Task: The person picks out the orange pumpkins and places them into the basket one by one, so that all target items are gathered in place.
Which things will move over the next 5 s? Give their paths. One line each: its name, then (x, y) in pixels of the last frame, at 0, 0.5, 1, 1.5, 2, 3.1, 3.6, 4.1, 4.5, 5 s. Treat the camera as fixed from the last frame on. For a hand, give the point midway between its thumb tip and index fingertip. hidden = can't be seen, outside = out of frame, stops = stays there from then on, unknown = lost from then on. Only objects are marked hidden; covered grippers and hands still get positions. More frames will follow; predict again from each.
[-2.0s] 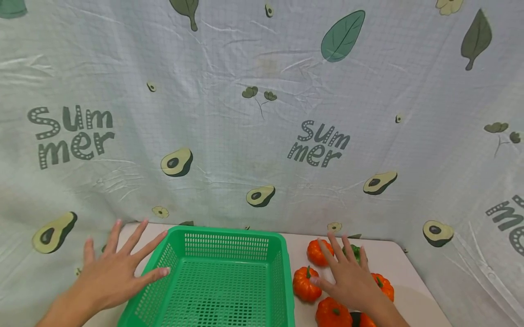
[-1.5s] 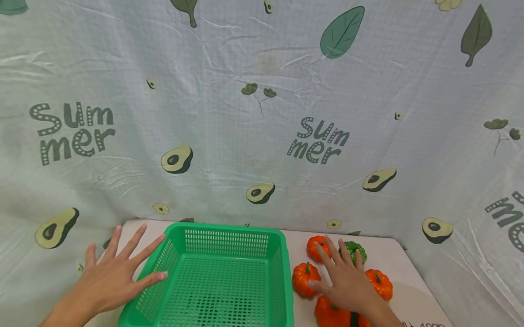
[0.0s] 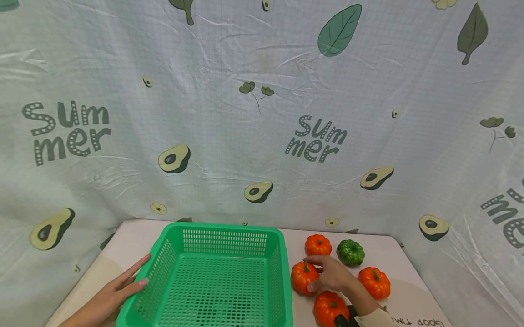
small orange pumpkin: (305, 278) (305, 277) (307, 268) (309, 261) (300, 253) (265, 249) (249, 250) (237, 250) (229, 250) (221, 250)
right hand: (303, 275) (303, 274) (305, 268) (309, 259) (298, 250) (262, 245) (247, 246) (235, 246) (226, 247) (218, 248)

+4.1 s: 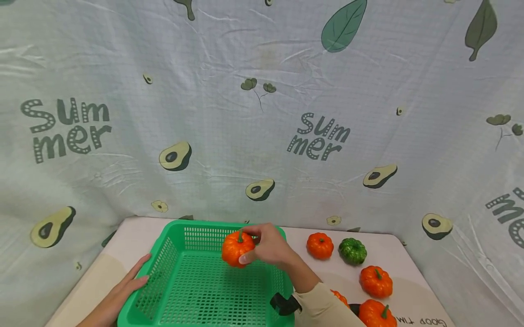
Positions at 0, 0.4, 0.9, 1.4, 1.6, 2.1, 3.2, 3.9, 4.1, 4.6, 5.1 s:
small orange pumpkin: (238, 249) (230, 249) (222, 249) (213, 249) (209, 249) (204, 250) (192, 255) (192, 258) stops
right hand: (236, 245) (228, 246) (220, 246) (211, 245) (206, 246) (200, 248) (189, 252) (189, 256) stops

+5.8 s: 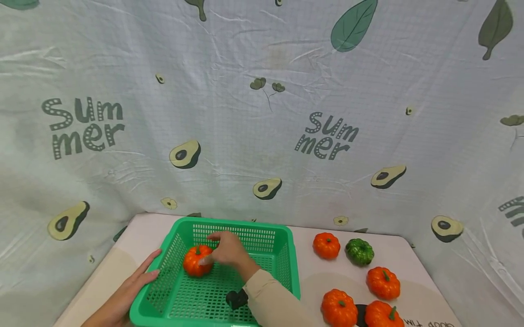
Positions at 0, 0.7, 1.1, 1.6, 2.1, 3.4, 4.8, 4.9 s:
small orange pumpkin: (326, 246) (326, 246) (326, 246) (326, 246) (326, 246) (326, 246) (324, 237) (323, 236)
right hand: (200, 250) (223, 234) (242, 227) (270, 223) (290, 220) (326, 231) (321, 235) (320, 234)

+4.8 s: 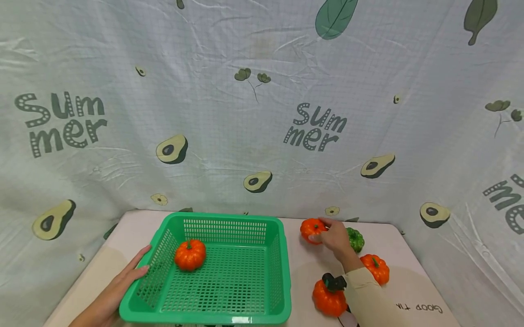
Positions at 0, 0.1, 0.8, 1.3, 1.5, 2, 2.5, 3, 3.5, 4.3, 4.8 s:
small orange pumpkin: (313, 231) (312, 230) (307, 226) (304, 224) (302, 223) (290, 221) (278, 222) (266, 224) (257, 226) (246, 230) (239, 233)
right hand: (312, 228) (311, 227) (307, 223) (303, 220) (301, 219) (291, 217) (277, 218) (266, 221) (258, 223) (245, 227) (238, 229)

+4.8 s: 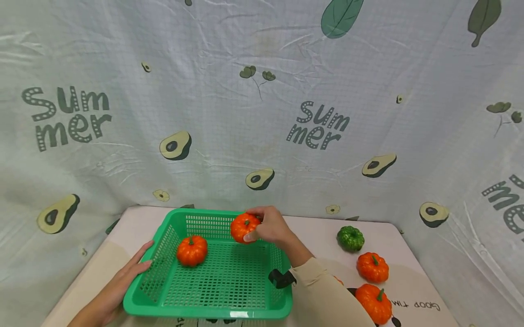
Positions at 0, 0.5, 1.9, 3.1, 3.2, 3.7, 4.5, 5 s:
small orange pumpkin: (245, 229) (242, 231) (231, 234) (227, 240) (227, 239) (226, 243) (222, 249) (223, 250)
right hand: (240, 226) (238, 228) (228, 232) (225, 239) (224, 240) (224, 241) (221, 247) (222, 242)

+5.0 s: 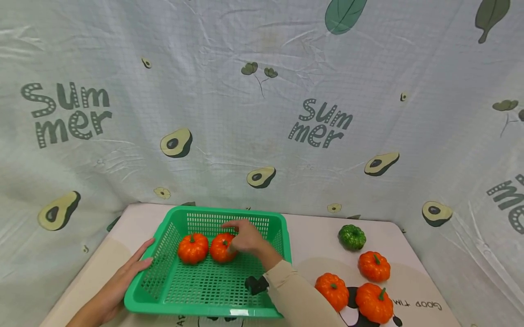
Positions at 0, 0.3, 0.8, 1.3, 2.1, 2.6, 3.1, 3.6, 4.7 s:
orange pumpkin: (332, 291) (332, 291) (332, 291) (332, 291) (332, 291) (337, 289) (333, 284) (329, 273) (311, 260)
right hand: (223, 240) (227, 234) (244, 231) (268, 237) (318, 268) (326, 289) (319, 287) (313, 276) (295, 263)

